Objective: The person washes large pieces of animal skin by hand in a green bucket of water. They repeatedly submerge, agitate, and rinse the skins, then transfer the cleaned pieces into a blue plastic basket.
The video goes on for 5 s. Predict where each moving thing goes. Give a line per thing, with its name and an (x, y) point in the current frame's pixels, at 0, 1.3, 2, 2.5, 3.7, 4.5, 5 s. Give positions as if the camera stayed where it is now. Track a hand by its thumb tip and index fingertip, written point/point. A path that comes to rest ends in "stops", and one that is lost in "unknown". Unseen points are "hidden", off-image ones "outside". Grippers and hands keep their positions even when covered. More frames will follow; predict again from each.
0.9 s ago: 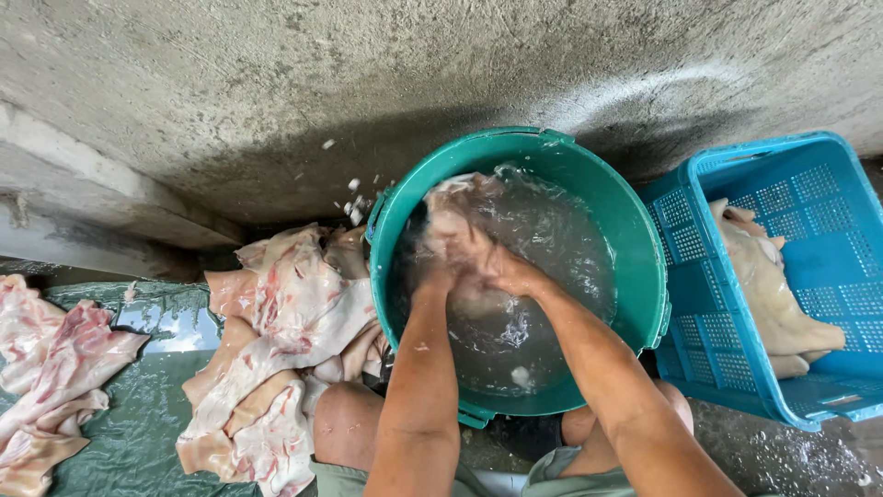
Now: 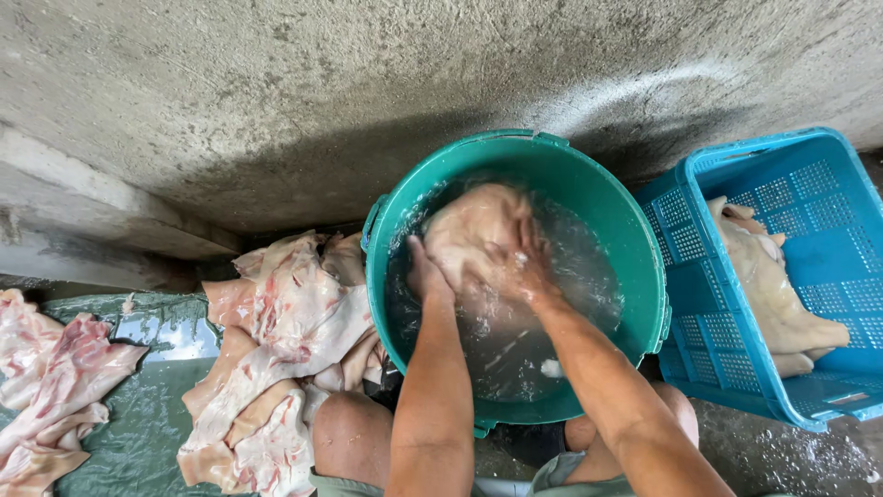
large pale piece of animal skin: (476, 237) (456, 231) (463, 244) (523, 247) outside outside outside
left hand: (421, 234)/(436, 242) (474, 255)/(458, 253) (463, 239)/(463, 227) (485, 238)/(463, 226) outside outside (869, 383)/outside
right hand: (488, 244)/(510, 204) (474, 238)/(493, 218) (481, 255)/(486, 187) (518, 245)/(540, 222) outside outside outside

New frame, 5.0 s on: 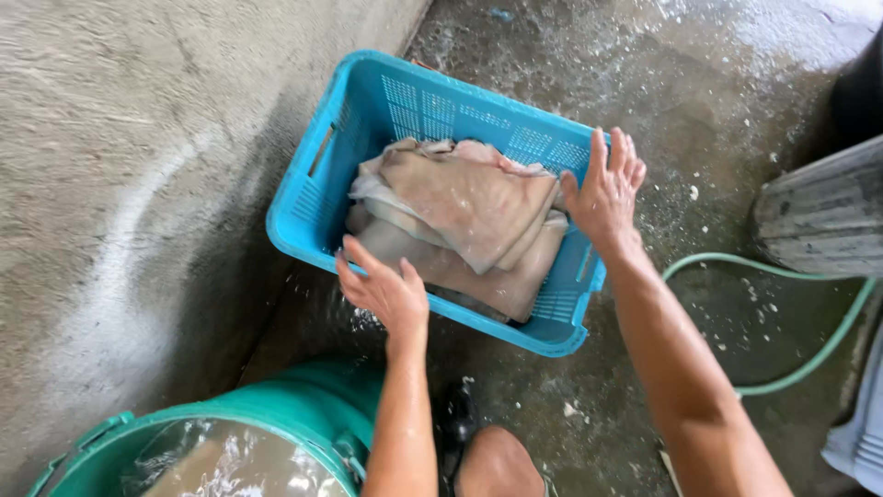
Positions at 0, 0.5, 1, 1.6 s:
large pale piece of animal skin: (466, 200) (457, 198) (466, 178) (454, 176)
left hand: (403, 265)/(348, 246) (410, 282)/(366, 288) (409, 279)/(376, 281) (402, 282)/(381, 294)
right hand: (565, 175)/(599, 131) (540, 164)/(567, 108) (549, 160)/(580, 107) (508, 126)/(517, 111)

